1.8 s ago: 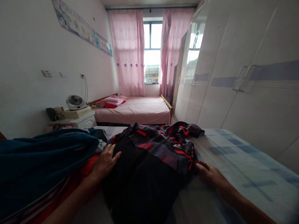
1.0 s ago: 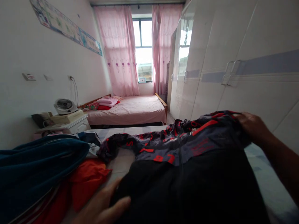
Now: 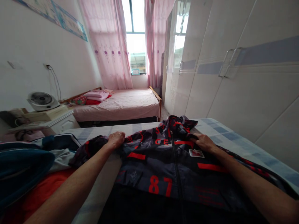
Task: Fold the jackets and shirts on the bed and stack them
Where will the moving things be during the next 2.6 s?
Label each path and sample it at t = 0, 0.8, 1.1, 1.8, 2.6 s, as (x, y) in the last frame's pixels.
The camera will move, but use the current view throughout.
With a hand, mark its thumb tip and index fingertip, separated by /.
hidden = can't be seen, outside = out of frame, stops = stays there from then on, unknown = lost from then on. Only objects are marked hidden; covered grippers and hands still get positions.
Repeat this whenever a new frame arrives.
black jacket with red and gray print: (177, 187) (176, 186) (177, 194) (177, 195) (179, 199)
left hand: (126, 138)/(124, 136) (142, 175)/(145, 162) outside/(116, 206) outside outside
right hand: (191, 137)/(190, 138) (181, 156)/(179, 147) stops

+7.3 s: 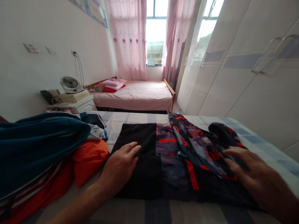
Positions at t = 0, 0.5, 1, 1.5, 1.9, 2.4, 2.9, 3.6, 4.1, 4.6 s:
black jacket with red and gray print: (175, 162) (173, 163) (169, 155) (169, 155) (169, 155) (169, 155) (169, 155) (177, 154) (182, 150) (175, 155)
left hand: (137, 157)/(140, 147) (137, 135)/(135, 129) (135, 136)/(134, 129) (135, 136)/(134, 131) (135, 136)/(134, 129) (135, 136)/(134, 129) (134, 136)/(133, 131) (177, 118)/(174, 116) (185, 106)/(185, 106) (138, 134)/(138, 134)

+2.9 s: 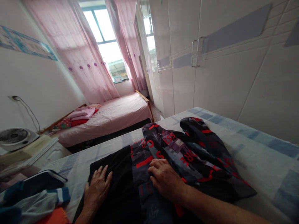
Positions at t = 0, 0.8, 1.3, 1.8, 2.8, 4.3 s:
black jacket with red and gray print: (156, 177) (163, 168) (165, 162) (159, 173) (162, 176) (162, 180)
left hand: (107, 175)/(107, 167) (150, 130)/(147, 128) (149, 117)/(149, 117) (102, 177)/(105, 175) outside/(83, 218) (129, 188)/(129, 176)
right hand: (151, 179)/(148, 175) (151, 177)/(149, 175) (151, 179)/(149, 176) (152, 218)/(149, 221) (211, 200)/(209, 201) (158, 191)/(149, 177)

